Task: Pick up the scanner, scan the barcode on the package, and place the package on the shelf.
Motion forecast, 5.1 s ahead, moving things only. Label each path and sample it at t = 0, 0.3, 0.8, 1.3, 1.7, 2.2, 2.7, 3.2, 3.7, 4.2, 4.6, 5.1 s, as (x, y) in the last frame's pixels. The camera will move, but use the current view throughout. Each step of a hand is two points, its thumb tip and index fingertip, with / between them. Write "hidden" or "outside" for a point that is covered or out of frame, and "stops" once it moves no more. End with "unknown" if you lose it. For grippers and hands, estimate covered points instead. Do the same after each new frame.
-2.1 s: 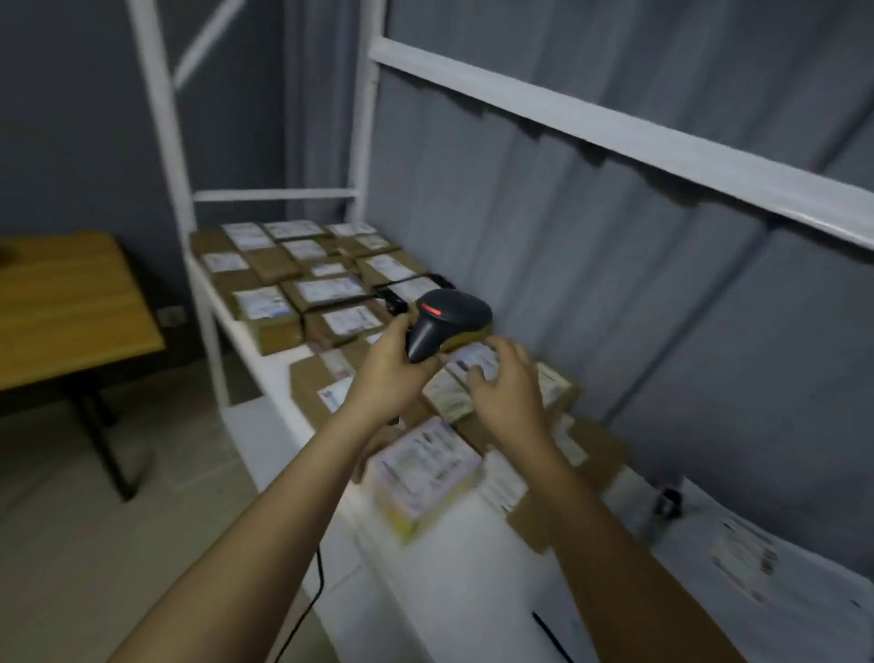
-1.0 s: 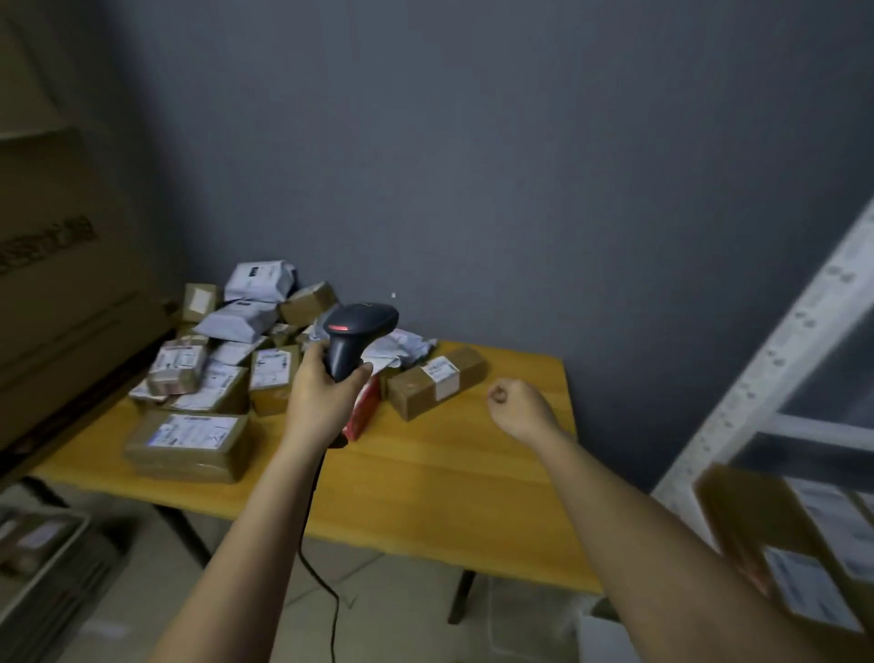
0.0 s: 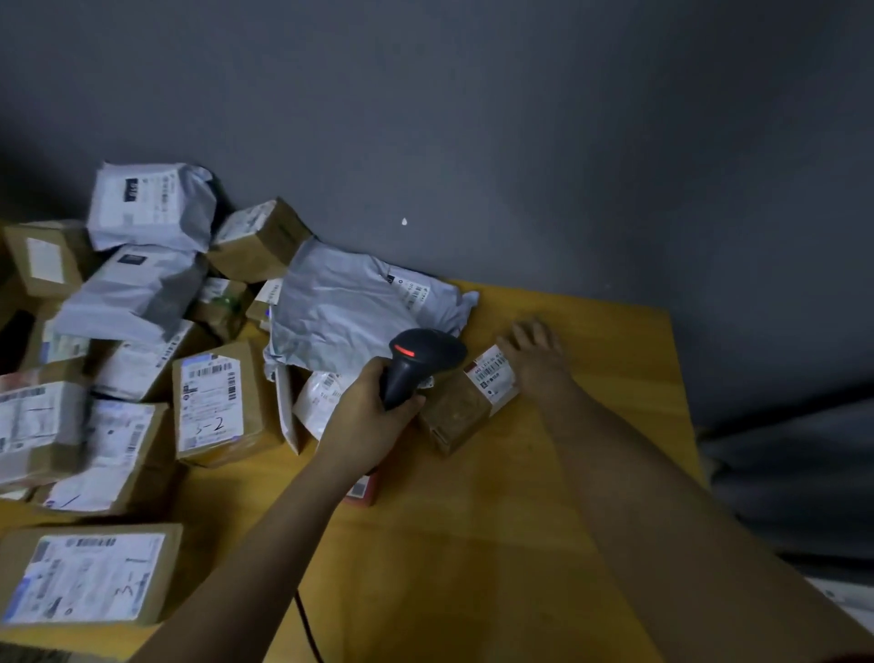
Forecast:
black handheld barcode scanner: (419, 360) (449, 375) (486, 437) (494, 473) (493, 469) (494, 463) (567, 470) outside hidden hidden hidden hidden
long brown cardboard box: (481, 388) (504, 408) (510, 444) (505, 438) (507, 437) (508, 438) (570, 506) outside hidden hidden hidden hidden
left hand: (422, 395)/(406, 370) (447, 411)/(434, 395) (478, 474)/(470, 441) (482, 512)/(469, 482) (489, 508)/(471, 478) (492, 504)/(472, 474) (551, 512)/(543, 483) outside unknown
right hand: (512, 382)/(500, 328) (523, 429)/(535, 374) (563, 490)/(571, 429) (559, 483)/(570, 424) (559, 480)/(570, 422) (559, 486)/(570, 422) (587, 572)/(639, 526) outside unknown

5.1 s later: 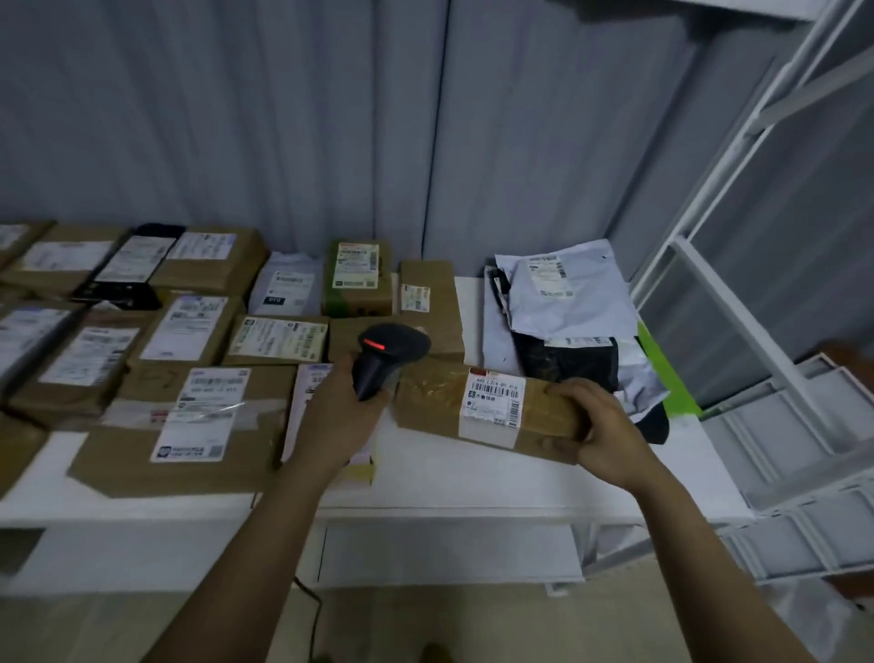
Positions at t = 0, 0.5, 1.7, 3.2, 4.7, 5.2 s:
black handheld barcode scanner: (386, 353) (530, 376) outside hidden hidden hidden
long brown cardboard box: (489, 410) (606, 451) hidden hidden hidden hidden
left hand: (386, 385)/(374, 364) (526, 405)/(513, 379) outside unknown
right hand: (542, 448)/(545, 395) (690, 472)/(667, 448) outside/(36, 499) unknown

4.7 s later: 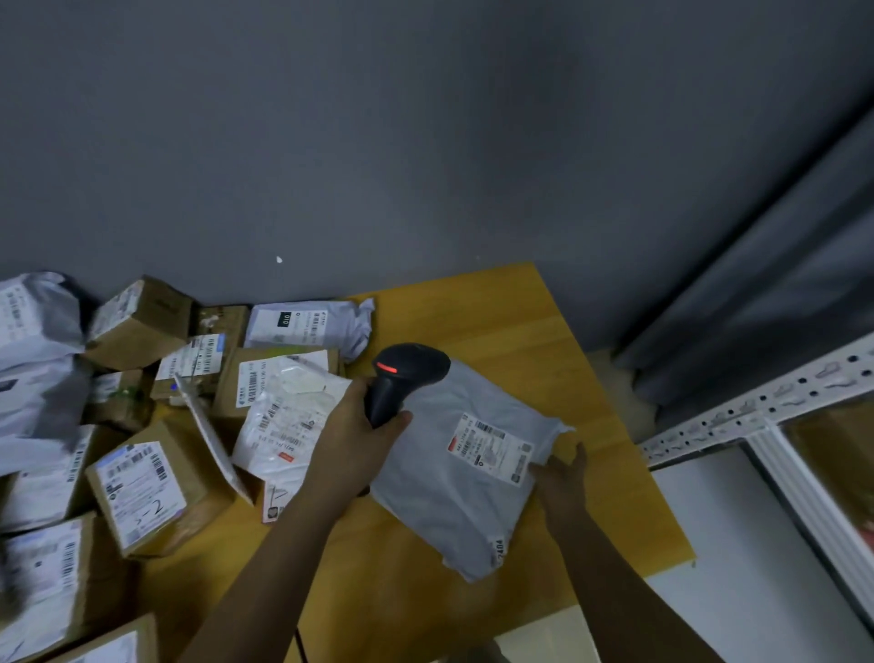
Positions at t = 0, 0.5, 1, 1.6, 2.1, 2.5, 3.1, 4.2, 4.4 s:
black handheld barcode scanner: (404, 375) (428, 407) (431, 431) (457, 438) (456, 436) (440, 424) (587, 452) hidden hidden
large flat gray mailer bag: (462, 462) (469, 446) (487, 413) (490, 407) (491, 408) (497, 414) (701, 561) hidden hidden
left hand: (408, 411)/(390, 397) (430, 440)/(417, 422) (435, 464)/(423, 446) (451, 472)/(442, 455) (453, 470)/(443, 454) (444, 459)/(433, 446) (570, 487)/(564, 472) unknown
right hand: (529, 469)/(575, 448) (498, 479)/(504, 431) (508, 476)/(514, 428) (506, 472)/(514, 426) (504, 471)/(515, 427) (507, 454)/(554, 433) (687, 562)/(685, 552) unknown

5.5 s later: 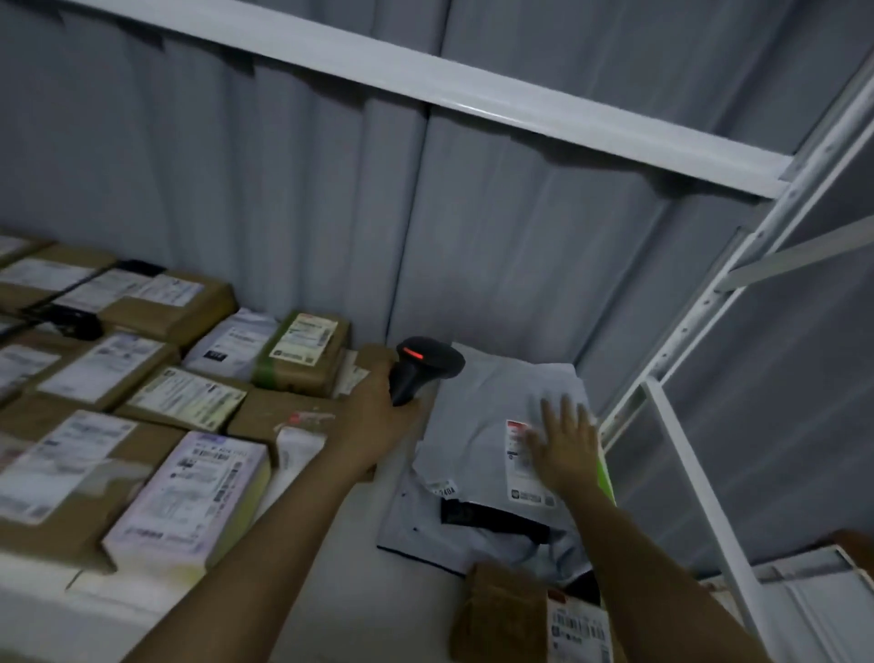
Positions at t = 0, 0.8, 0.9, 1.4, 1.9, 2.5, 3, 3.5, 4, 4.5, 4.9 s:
black handheld barcode scanner: (423, 364) outside outside hidden hidden hidden hidden hidden hidden hidden hidden
large flat gray mailer bag: (503, 431) (437, 431) stops
left hand: (413, 398)/(402, 383) (3, 447)/outside outside unknown
right hand: (525, 429)/(537, 430) (157, 422)/(156, 394) (32, 425)/(26, 402) outside unknown

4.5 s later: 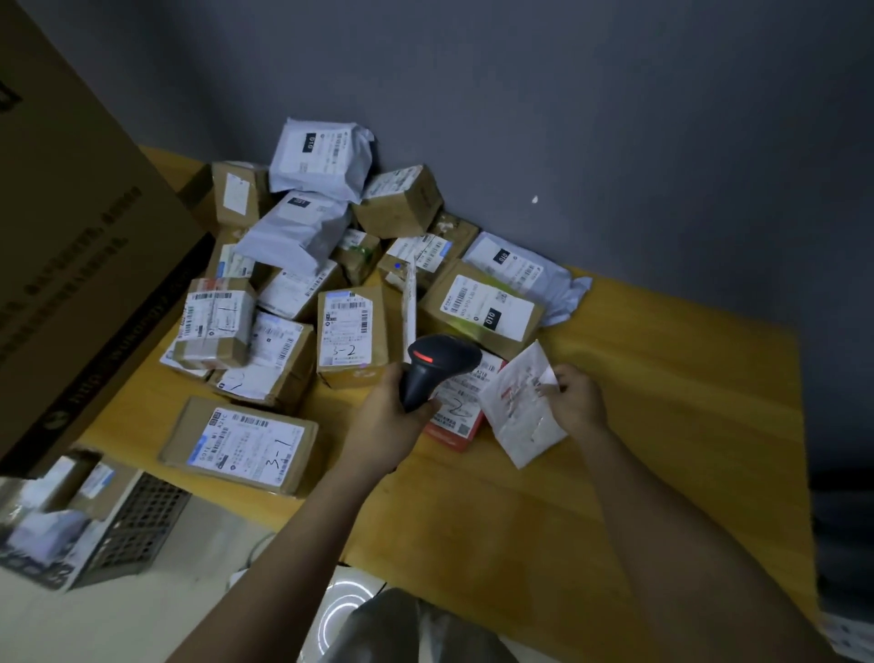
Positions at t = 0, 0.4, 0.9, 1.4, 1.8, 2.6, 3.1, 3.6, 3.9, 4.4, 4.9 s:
black handheld barcode scanner: (437, 364) (505, 287) (625, 141) (639, 154) (756, 187) hidden hidden hidden hidden hidden hidden
small white plastic pouch: (524, 403) (599, 324) (729, 185) (741, 179) (818, 272) hidden hidden hidden hidden hidden hidden
left hand: (437, 400)/(423, 381) (500, 331)/(489, 304) (608, 210)/(587, 178) (641, 210)/(609, 181) (736, 261)/(714, 220) unknown
right hand: (540, 382)/(544, 380) (623, 337)/(628, 335) (747, 201)/(756, 192) (758, 192)/(770, 181) (804, 282)/(813, 280) unknown

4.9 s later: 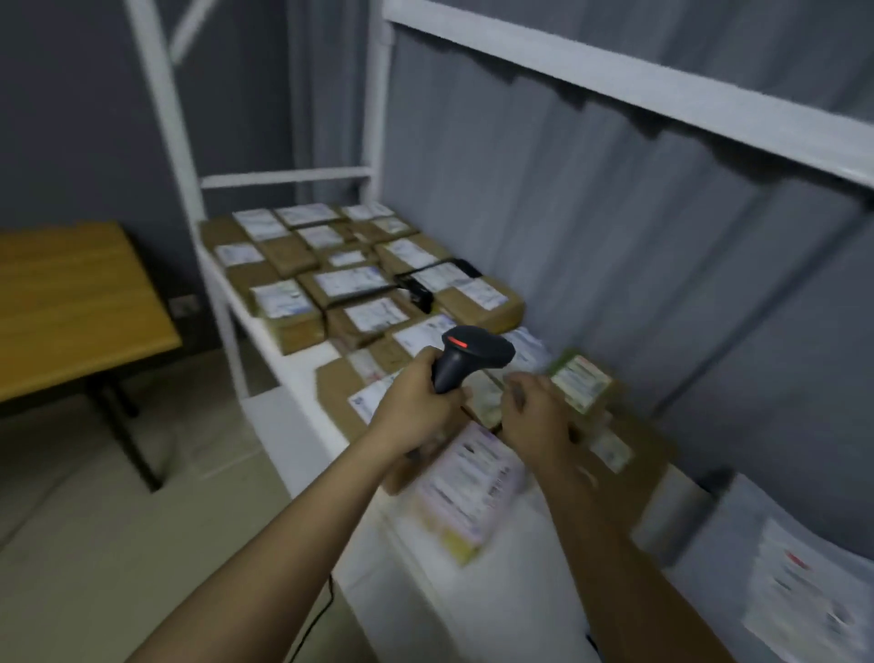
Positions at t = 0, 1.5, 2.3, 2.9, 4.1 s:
black handheld barcode scanner: (471, 353) outside outside outside outside
left hand: (464, 385)/(455, 364) outside outside outside outside
right hand: (510, 392)/(504, 389) outside outside outside outside

